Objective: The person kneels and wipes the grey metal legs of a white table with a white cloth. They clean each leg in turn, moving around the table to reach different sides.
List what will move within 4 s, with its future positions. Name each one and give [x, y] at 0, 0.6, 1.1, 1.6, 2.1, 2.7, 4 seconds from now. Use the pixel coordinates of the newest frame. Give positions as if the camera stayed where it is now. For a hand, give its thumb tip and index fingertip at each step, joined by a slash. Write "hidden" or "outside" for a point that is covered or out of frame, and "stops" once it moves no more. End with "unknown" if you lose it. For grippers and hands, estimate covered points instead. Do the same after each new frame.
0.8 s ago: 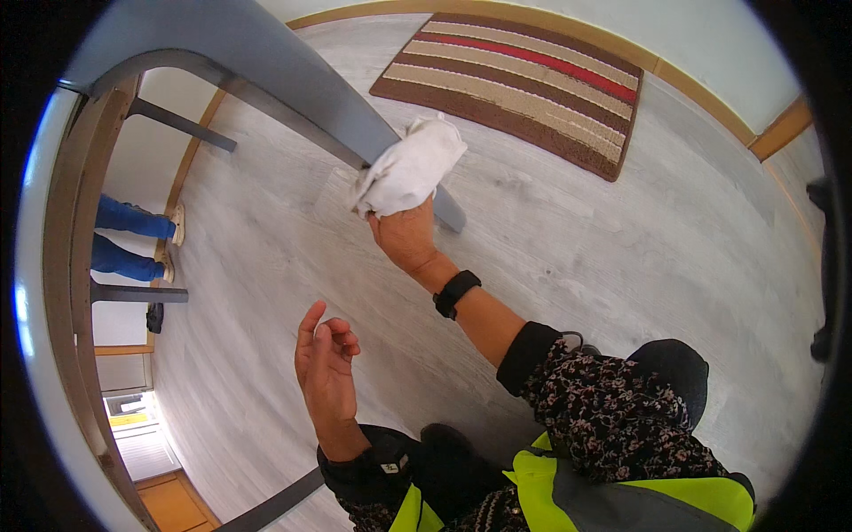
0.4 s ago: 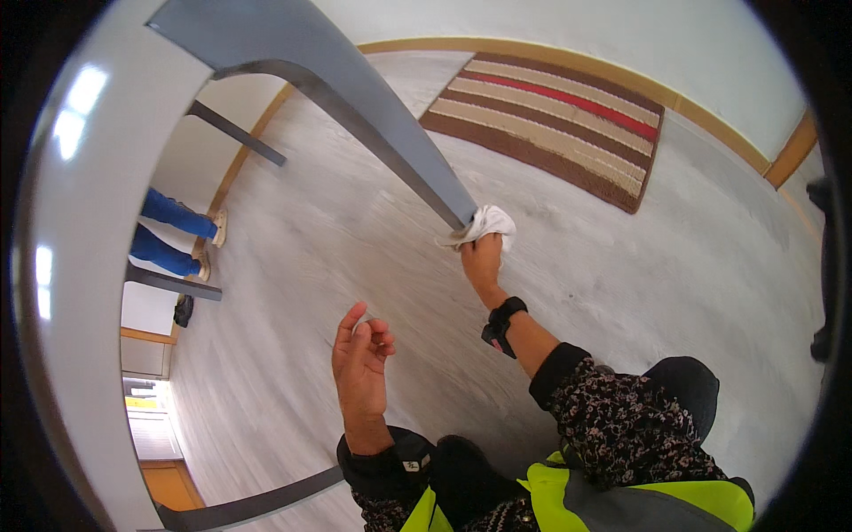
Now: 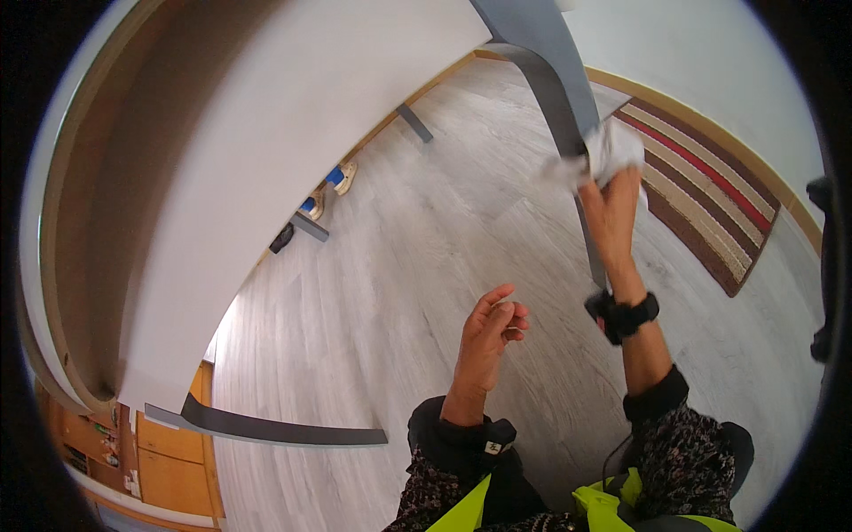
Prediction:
white cloth: [603, 156] [606, 183] [330, 25] [159, 283] [345, 5] [306, 168] [575, 153]
left hand: [506, 303]/[511, 289] [504, 306]/[510, 292] [496, 320]/[509, 299] [491, 320]/[505, 302] [499, 319]/[509, 299] [488, 317]/[501, 297] [491, 314]/[498, 299]
right hand: [579, 178]/[598, 177] [596, 203]/[601, 168] [300, 142]/[303, 91] [188, 337]/[159, 303] [360, 39]/outside [314, 267]/[288, 243] [566, 195]/[588, 185]

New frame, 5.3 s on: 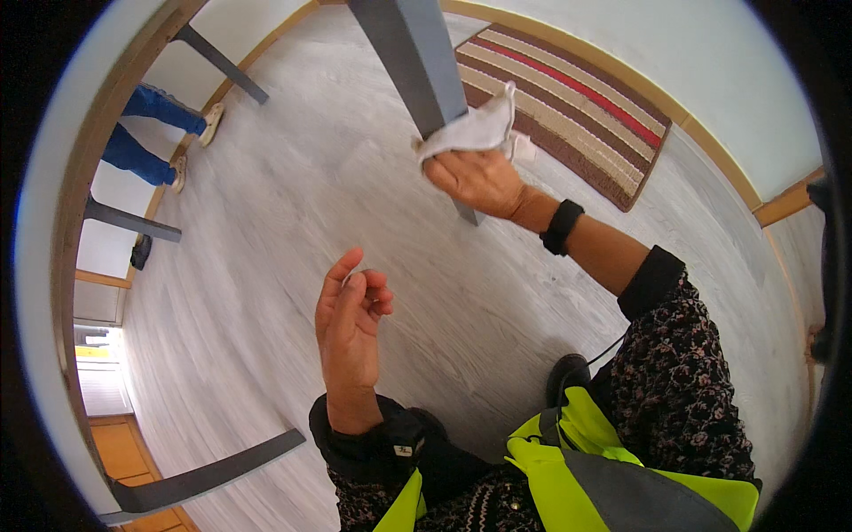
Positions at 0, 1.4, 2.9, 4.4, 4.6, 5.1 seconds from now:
white cloth: [477, 132] [475, 175] outside [485, 30] [484, 81] [481, 61]
left hand: [351, 276]/[358, 253] [335, 281]/[343, 255] [325, 291]/[328, 266] [371, 273]/[372, 251] [361, 275]/[362, 253] [389, 259]/[393, 237]
right hand: [445, 171]/[435, 166] [470, 206]/[475, 181] [405, 9]/outside [431, 89]/[436, 52] [452, 148]/[448, 123] [462, 53]/[477, 14]

